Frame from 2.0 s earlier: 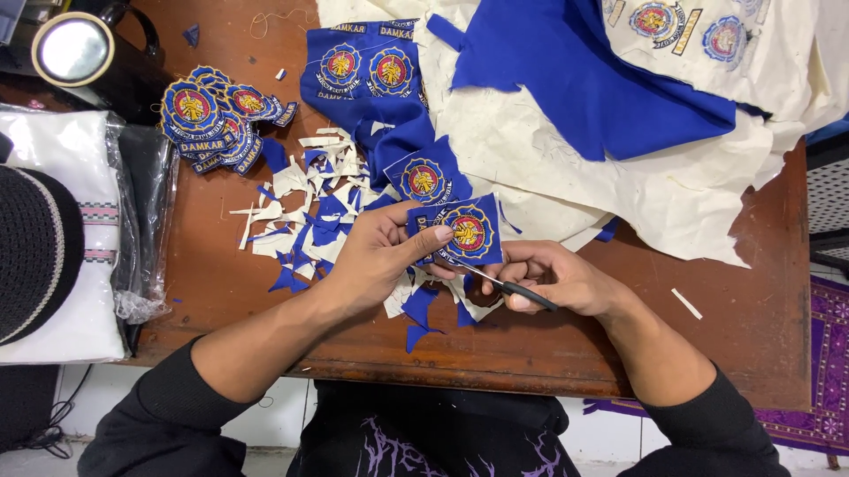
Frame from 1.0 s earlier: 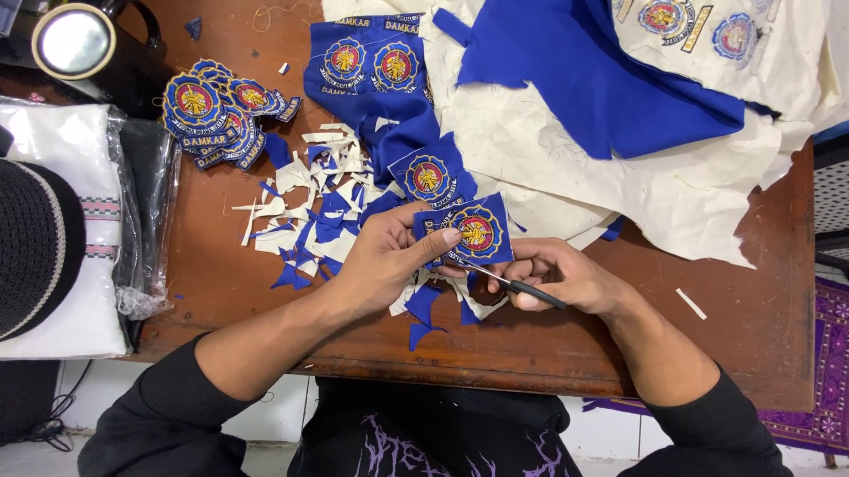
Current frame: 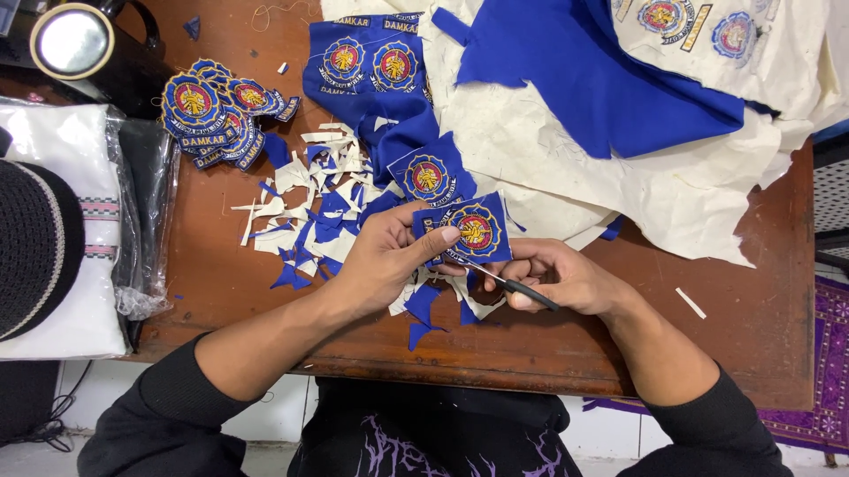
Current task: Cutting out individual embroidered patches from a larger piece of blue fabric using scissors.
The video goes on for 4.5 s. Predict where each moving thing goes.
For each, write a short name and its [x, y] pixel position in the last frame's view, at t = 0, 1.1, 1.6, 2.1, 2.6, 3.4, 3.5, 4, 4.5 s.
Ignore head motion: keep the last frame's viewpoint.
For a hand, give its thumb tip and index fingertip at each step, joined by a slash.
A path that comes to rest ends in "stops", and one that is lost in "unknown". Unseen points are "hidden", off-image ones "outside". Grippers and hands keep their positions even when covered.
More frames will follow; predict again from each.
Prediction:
blue embroidered DAMKAR patch: [463, 233] [436, 201] [438, 206] [442, 211] [448, 243] [448, 253] stops
black-handled scissors: [508, 284] [499, 247] [507, 264] [508, 265] [506, 274] [503, 279] [503, 279] [498, 281] [495, 282]
left hand: [464, 223]/[464, 234] [438, 207]/[427, 198] [442, 214]/[430, 206] [444, 218]/[435, 210] [471, 250]/[467, 261] [471, 251]/[469, 263] [473, 251]/[469, 268] [465, 252]/[459, 274] [460, 254]/[452, 277]
right hand: [513, 300]/[483, 281] [495, 267]/[485, 247] [508, 286]/[487, 264] [507, 286]/[486, 262] [516, 294]/[480, 279] [502, 298]/[470, 290] [505, 300]/[473, 289] [504, 299]/[469, 292] [499, 299]/[463, 286]

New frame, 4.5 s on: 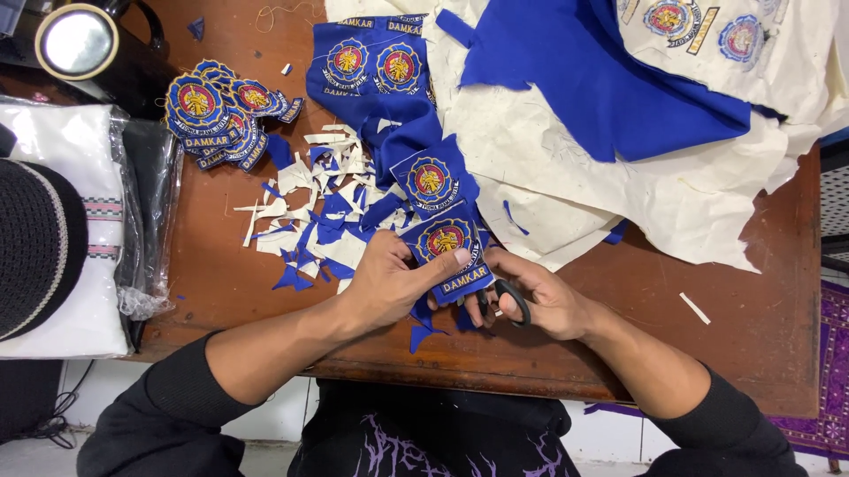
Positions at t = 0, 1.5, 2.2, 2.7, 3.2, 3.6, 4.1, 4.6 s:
left hand: [462, 257]/[454, 280] [465, 257]/[455, 285] [464, 247]/[458, 282] [466, 252]/[458, 292] [467, 252]/[458, 292] [469, 257]/[456, 301] stops

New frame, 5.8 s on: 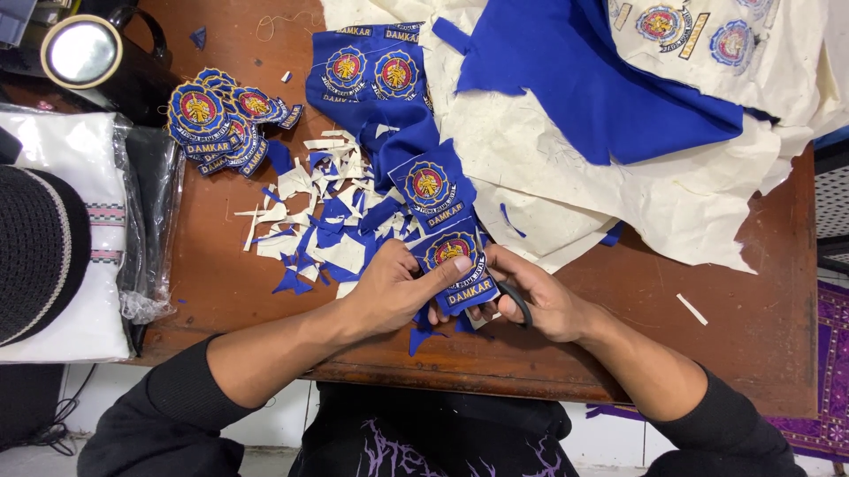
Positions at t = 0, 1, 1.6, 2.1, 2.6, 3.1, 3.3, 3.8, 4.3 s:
blue embroidered DAMKAR patch: [455, 265] [458, 282] stops
left hand: [471, 261]/[455, 308] [459, 255]/[456, 279] [458, 249]/[454, 272] [459, 255]/[451, 276] [460, 257]/[454, 277] stops
right hand: [499, 306]/[465, 281] [502, 323]/[464, 283] [502, 315]/[462, 277] [506, 330]/[466, 291] [502, 325]/[470, 291] [496, 323]/[468, 289] stops

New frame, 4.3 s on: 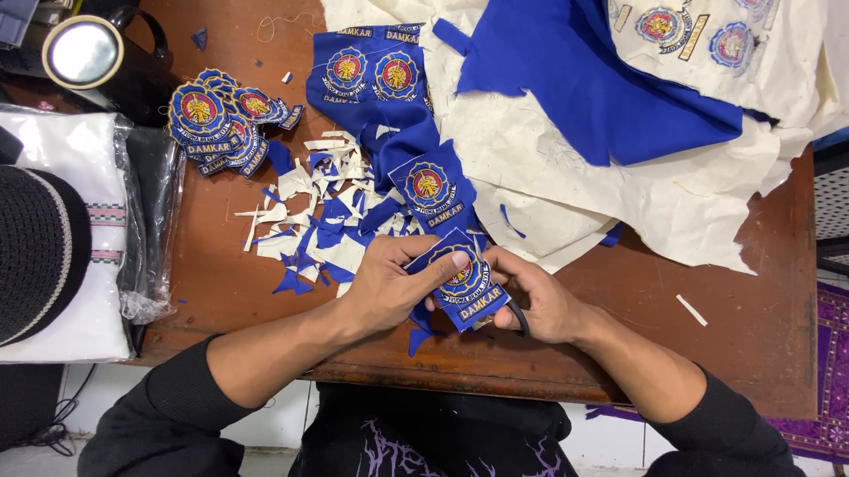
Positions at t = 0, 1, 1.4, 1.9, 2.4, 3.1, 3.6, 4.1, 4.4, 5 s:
left hand: [462, 258]/[459, 279] [463, 260]/[461, 280] [466, 265]/[462, 287] [465, 264]/[459, 287] [464, 262]/[455, 285] [464, 266]/[453, 291] [461, 264]/[451, 283] [463, 269]/[453, 288] [465, 268]/[458, 284] [473, 272]/[472, 266]

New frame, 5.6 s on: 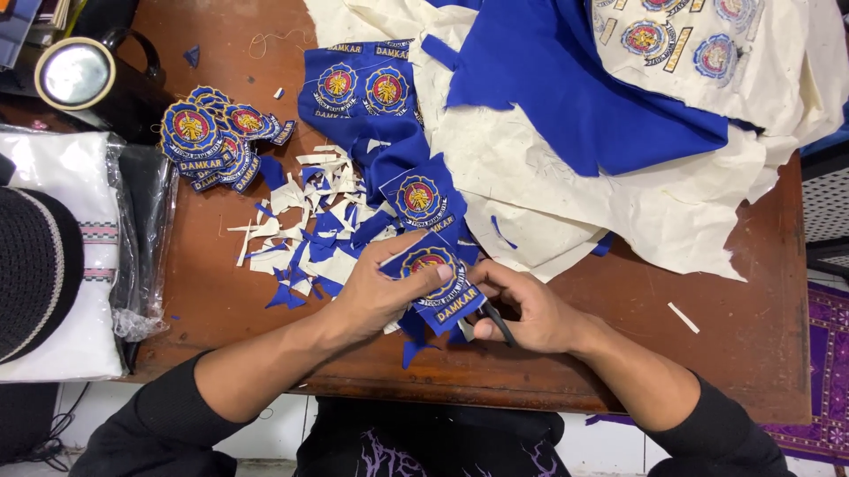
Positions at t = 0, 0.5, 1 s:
blue embroidered DAMKAR patch: [432, 281] [424, 265] [424, 241]
black-handled scissors: [487, 309] [504, 257] [500, 266]
left hand: [458, 271]/[458, 261] [462, 264]/[452, 249] [437, 241]/[444, 232]
right hand: [470, 331]/[462, 296] [477, 291]/[484, 240] [475, 294]/[480, 261]

